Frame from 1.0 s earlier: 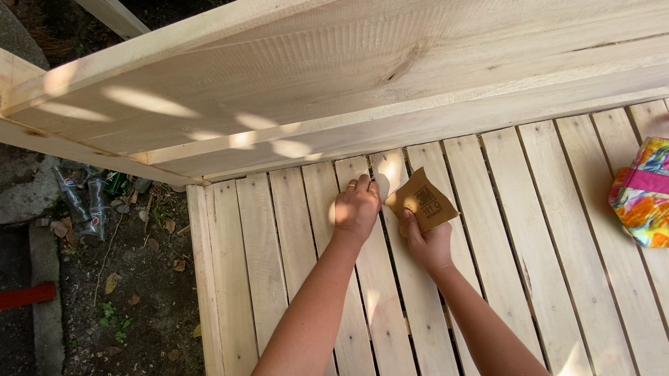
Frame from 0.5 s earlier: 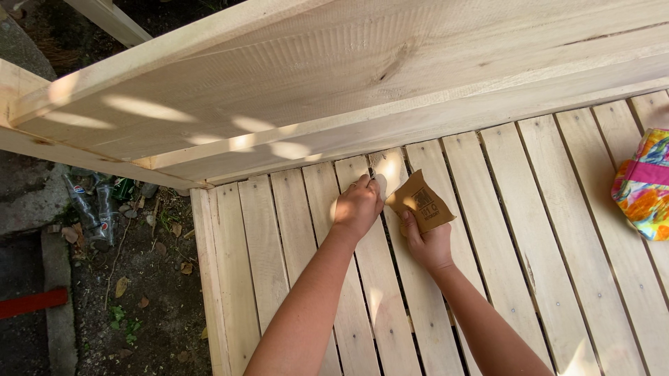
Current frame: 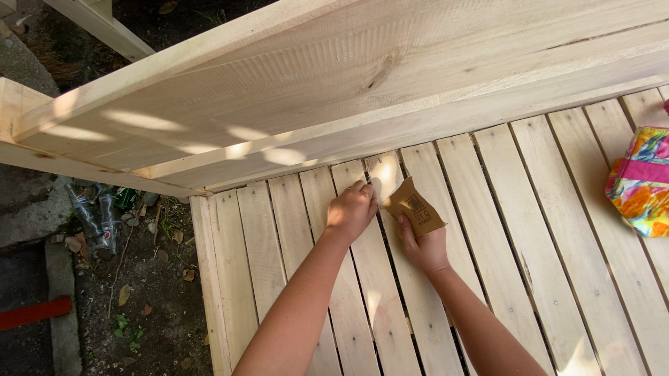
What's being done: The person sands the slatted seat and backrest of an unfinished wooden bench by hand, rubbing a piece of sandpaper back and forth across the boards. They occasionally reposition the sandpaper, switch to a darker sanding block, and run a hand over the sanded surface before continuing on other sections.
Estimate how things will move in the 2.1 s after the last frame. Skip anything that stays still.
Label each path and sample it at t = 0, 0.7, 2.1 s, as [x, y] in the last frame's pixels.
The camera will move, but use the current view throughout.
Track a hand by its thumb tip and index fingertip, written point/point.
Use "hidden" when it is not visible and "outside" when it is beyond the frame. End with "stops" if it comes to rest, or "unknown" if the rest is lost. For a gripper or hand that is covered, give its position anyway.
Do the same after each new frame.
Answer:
left hand: [373, 203]/[370, 200] [367, 187]/[364, 179] [359, 192]/[362, 184]

